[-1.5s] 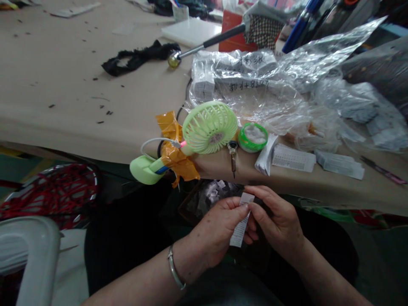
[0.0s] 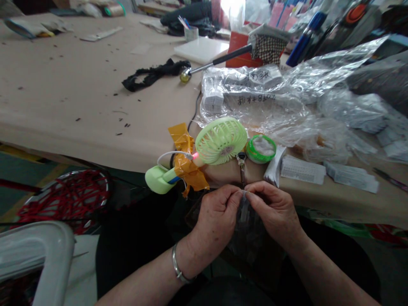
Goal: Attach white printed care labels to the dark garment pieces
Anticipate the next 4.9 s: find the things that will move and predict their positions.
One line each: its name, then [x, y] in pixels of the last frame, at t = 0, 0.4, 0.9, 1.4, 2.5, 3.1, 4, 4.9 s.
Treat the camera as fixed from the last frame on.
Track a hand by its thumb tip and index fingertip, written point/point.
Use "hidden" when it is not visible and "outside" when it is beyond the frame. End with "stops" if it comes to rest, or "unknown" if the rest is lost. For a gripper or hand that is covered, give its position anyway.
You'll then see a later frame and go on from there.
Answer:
white printed care label set: hidden hidden hidden hidden [280, 212] [277, 219] [288, 224] [280, 228]
left hand: [240, 194]/[246, 199] [240, 191]/[245, 198] [240, 198]/[245, 205] [236, 202]/[241, 199] [289, 196]/[291, 200] [287, 203]/[291, 206] [309, 213]/[308, 211] [292, 212]/[293, 215]
right hand: [247, 194]/[244, 196] [247, 192]/[244, 195] [255, 206]/[252, 207] [271, 163]/[268, 150] [298, 223]/[292, 214] [307, 194]/[303, 194] [294, 231]/[284, 234] [357, 209]/[355, 206]

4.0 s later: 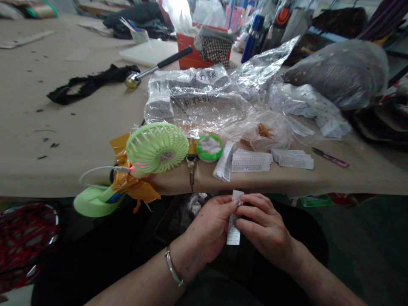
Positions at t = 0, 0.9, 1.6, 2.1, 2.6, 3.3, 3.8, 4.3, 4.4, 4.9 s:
white printed care label set: [235, 218] [232, 223] [224, 224] [223, 226] [227, 237] [224, 242] [208, 236] [194, 223] [192, 211] [192, 207]
left hand: [249, 204]/[250, 202] [242, 205]/[244, 207] [234, 207]/[235, 206] [233, 207]/[238, 210] [241, 218]/[247, 230] [238, 224]/[241, 237] [219, 214]/[226, 225] [201, 211]/[208, 224] [197, 212]/[203, 219] [189, 201]/[197, 203]
right hand: [241, 224]/[233, 229] [292, 190]/[290, 188] [233, 234]/[226, 236] [233, 238]/[226, 234] [234, 211]/[239, 218] [232, 230]/[222, 214] [225, 215]/[220, 195] [200, 205]/[202, 211] [196, 205]/[197, 210] [196, 197]/[195, 202]

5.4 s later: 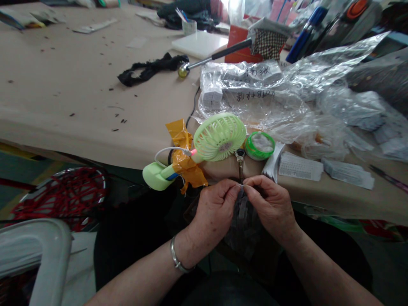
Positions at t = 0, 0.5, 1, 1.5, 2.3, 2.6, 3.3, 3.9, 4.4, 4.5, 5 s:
white printed care label set: [241, 196] [245, 203] hidden hidden hidden hidden hidden hidden hidden hidden hidden
white printed care label set: hidden hidden hidden [277, 204] [278, 214] [284, 215] [279, 219] [281, 219] [272, 218] [271, 218] [280, 238]
left hand: [239, 187]/[244, 194] [239, 195]/[246, 201] [243, 205]/[249, 205] [285, 191]/[287, 197] [287, 199]/[294, 203] [299, 204]/[302, 208] [291, 204]/[292, 211] [293, 206]/[298, 213] [285, 203]/[286, 210] [286, 205]/[287, 211] [290, 221]/[299, 239]
right hand: [246, 187]/[244, 190] [255, 202]/[253, 198] [277, 186]/[275, 178] [287, 225]/[280, 224] [301, 198]/[295, 199] [290, 224]/[282, 227] [330, 191]/[341, 173] [322, 223]/[320, 221] [277, 230]/[269, 230] [277, 231]/[269, 231] [307, 239]/[274, 206]

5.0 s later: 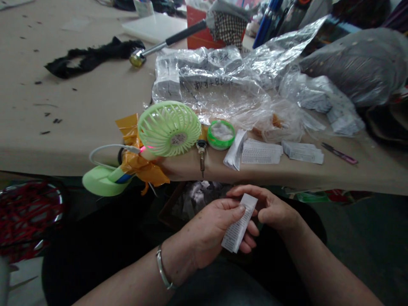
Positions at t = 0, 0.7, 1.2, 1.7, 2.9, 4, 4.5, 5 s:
white printed care label set: [239, 224] [230, 219] [220, 217] [207, 195] [204, 187] hidden hidden hidden
white printed care label set: hidden hidden hidden hidden hidden [238, 178] [233, 197] [240, 202]
left hand: [249, 206]/[256, 221] [242, 204]/[245, 216] [229, 200]/[236, 208] [212, 199]/[218, 206] [200, 180]/[205, 187] [230, 183]/[239, 189] [237, 183]/[243, 186] [247, 188]/[254, 190]
right hand: [260, 220]/[236, 194] [240, 206]/[234, 186] [232, 198]/[230, 194] [212, 190]/[212, 195] [207, 178]/[206, 183] [248, 196]/[243, 195] [252, 174]/[254, 159] [258, 189]/[250, 191]

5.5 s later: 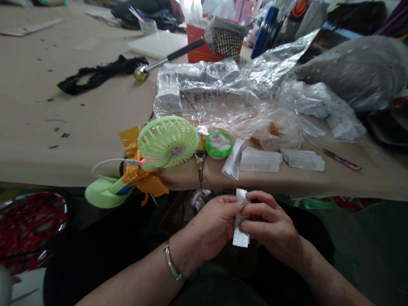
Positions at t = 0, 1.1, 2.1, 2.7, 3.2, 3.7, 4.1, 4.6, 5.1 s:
white printed care label set: [241, 218] [243, 223] [231, 219] [237, 240] [234, 242] [229, 236] [227, 235] [214, 219] [202, 207]
left hand: [253, 207]/[256, 210] [250, 206]/[254, 211] [238, 201]/[242, 209] [251, 225]/[254, 239] [248, 223]/[251, 238] [242, 220]/[246, 228] [239, 216]/[245, 225] [222, 215]/[229, 229] [200, 200]/[208, 204]
right hand: [248, 228]/[242, 233] [304, 180]/[299, 179] [237, 232]/[228, 235] [253, 235]/[234, 209] [242, 228]/[230, 207] [237, 220]/[231, 204] [238, 212]/[235, 196] [218, 208]/[221, 213] [206, 197]/[205, 200]

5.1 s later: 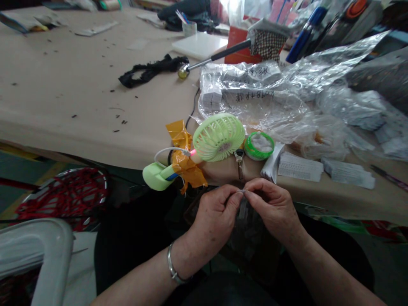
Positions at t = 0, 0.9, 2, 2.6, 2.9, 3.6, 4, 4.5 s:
white printed care label set: hidden hidden hidden [277, 187] [275, 202] [280, 210] [282, 214] [278, 218]
left hand: [242, 195]/[248, 200] [237, 186]/[241, 194] [239, 208]/[243, 208] [275, 188]/[285, 196] [284, 190]/[285, 194] [293, 203]/[296, 205] [297, 206]/[294, 208] [286, 205]/[287, 211]
right hand: [246, 193]/[244, 195] [246, 186]/[244, 190] [292, 171]/[291, 173] [287, 207]/[281, 205] [294, 210]/[287, 198] [293, 217]/[284, 218] [288, 227]/[279, 227] [332, 195]/[337, 182]

